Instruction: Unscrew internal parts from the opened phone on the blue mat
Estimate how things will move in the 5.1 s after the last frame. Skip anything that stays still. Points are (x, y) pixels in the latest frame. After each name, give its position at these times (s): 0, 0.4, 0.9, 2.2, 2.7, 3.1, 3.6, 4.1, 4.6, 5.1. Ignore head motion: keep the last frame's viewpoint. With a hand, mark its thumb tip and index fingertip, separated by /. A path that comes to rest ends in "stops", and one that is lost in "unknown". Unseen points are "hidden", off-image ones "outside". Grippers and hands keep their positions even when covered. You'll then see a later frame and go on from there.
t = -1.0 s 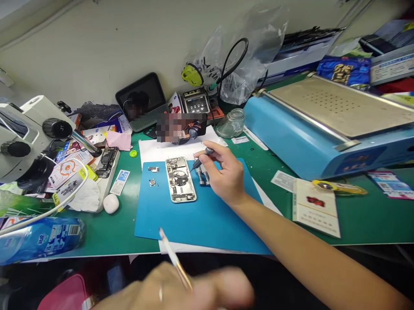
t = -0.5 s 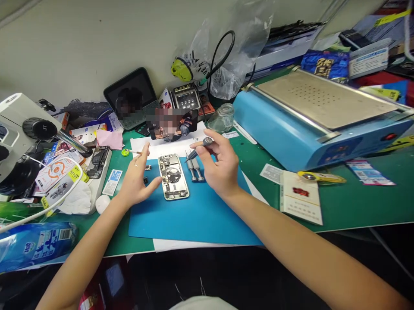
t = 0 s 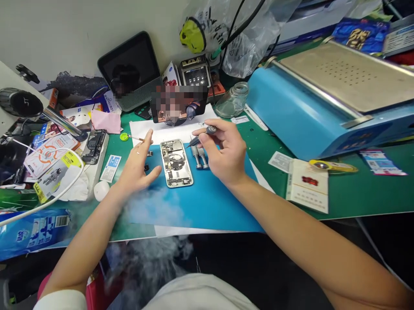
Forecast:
dark gray precision screwdriver: (201, 136) (198, 141) (196, 146) (188, 172) (187, 162) (186, 157) (185, 152) (179, 161) (180, 163) (177, 165)
lit cigarette: (137, 139) (143, 142) (144, 142) (141, 141) (139, 138) (143, 141) (145, 144) (148, 146) stops
left hand: (163, 168)/(154, 131) (168, 176)/(161, 134) (170, 178)/(160, 135) (167, 169)/(155, 133) (169, 167)/(155, 131) (170, 171)/(158, 133) (169, 174)/(160, 135) (170, 178)/(165, 139) stops
right hand: (202, 136)/(203, 124) (196, 143)/(192, 134) (193, 146)/(185, 144) (185, 184)/(181, 173) unknown

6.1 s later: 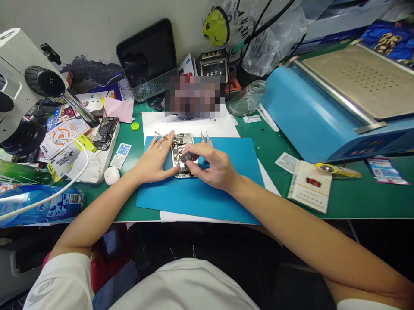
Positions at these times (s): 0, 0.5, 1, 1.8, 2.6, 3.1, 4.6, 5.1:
dark gray precision screwdriver: (188, 157) (187, 157) (186, 156) (186, 156) (189, 152) (192, 148) (190, 151) (189, 153)
right hand: (187, 163)/(185, 148) (184, 165)/(181, 151) (186, 162)/(183, 149) (184, 163)/(182, 148) (185, 160)/(184, 141) (188, 156)/(188, 137) (186, 159)/(184, 141) (187, 160)/(184, 143)

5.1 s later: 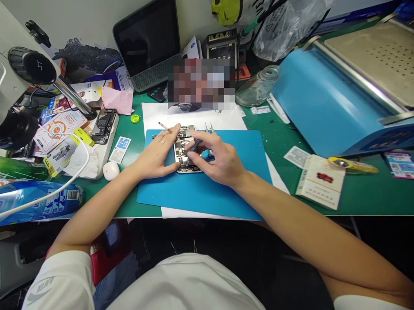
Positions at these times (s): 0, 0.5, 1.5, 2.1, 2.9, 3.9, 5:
dark gray precision screwdriver: (193, 146) (193, 146) (191, 151) (189, 151) (196, 144) (201, 141) (208, 135)
lit cigarette: (164, 127) (164, 126) (164, 128) (163, 127) (166, 127) (166, 127) (153, 121)
left hand: (180, 164)/(184, 124) (180, 164)/(184, 125) (181, 165)/(184, 126) (181, 166)/(183, 126) (179, 164)/(185, 127) (181, 165)/(187, 127) (167, 154)/(177, 119)
right hand: (190, 154)/(187, 136) (189, 155)/(187, 135) (191, 156)/(187, 139) (188, 159)/(186, 142) (191, 155)/(193, 132) (192, 151)/(200, 130) (198, 144)/(210, 123)

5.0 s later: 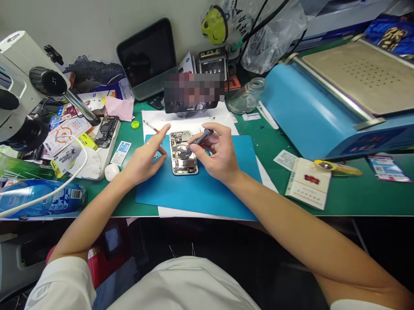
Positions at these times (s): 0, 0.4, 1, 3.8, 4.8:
dark gray precision screwdriver: (200, 139) (198, 143) (196, 145) (189, 148) (185, 150)
lit cigarette: (151, 127) (140, 148) (134, 155) (123, 249) (165, 172)
left hand: (164, 157)/(172, 125) (154, 170)/(155, 142) (154, 177)/(147, 146) (130, 267)/(134, 256) (182, 196)/(179, 171)
right hand: (191, 148)/(201, 129) (189, 152)/(196, 133) (187, 155)/(193, 136) (183, 158)/(184, 141) (180, 157)/(180, 141)

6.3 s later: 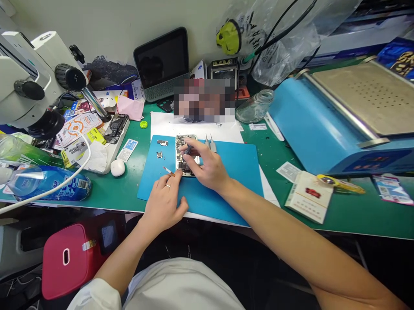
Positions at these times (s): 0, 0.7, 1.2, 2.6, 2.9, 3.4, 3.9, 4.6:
dark gray precision screwdriver: (187, 151) (184, 154) (181, 158) (182, 159) (182, 157) (181, 156) (183, 155) (185, 153)
right hand: (185, 157)/(182, 140) (182, 161)/(180, 144) (179, 164)/(176, 148) (177, 164)/(176, 150) (180, 161)/(177, 147) (179, 161)/(177, 146) (180, 161)/(178, 144) (184, 159)/(183, 140)

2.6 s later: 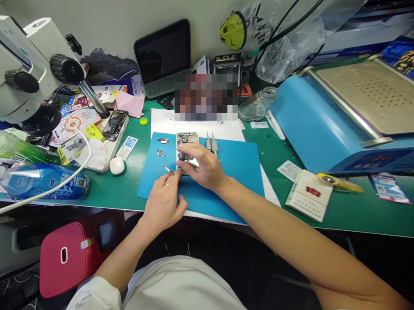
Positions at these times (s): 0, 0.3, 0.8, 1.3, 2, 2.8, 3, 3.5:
right hand: (179, 162)/(179, 148) (182, 159)/(180, 145) (181, 159)/(179, 144) (182, 159)/(180, 141) (185, 157)/(185, 138) (185, 158)/(184, 138) (185, 158)/(184, 139) (180, 162)/(181, 144)

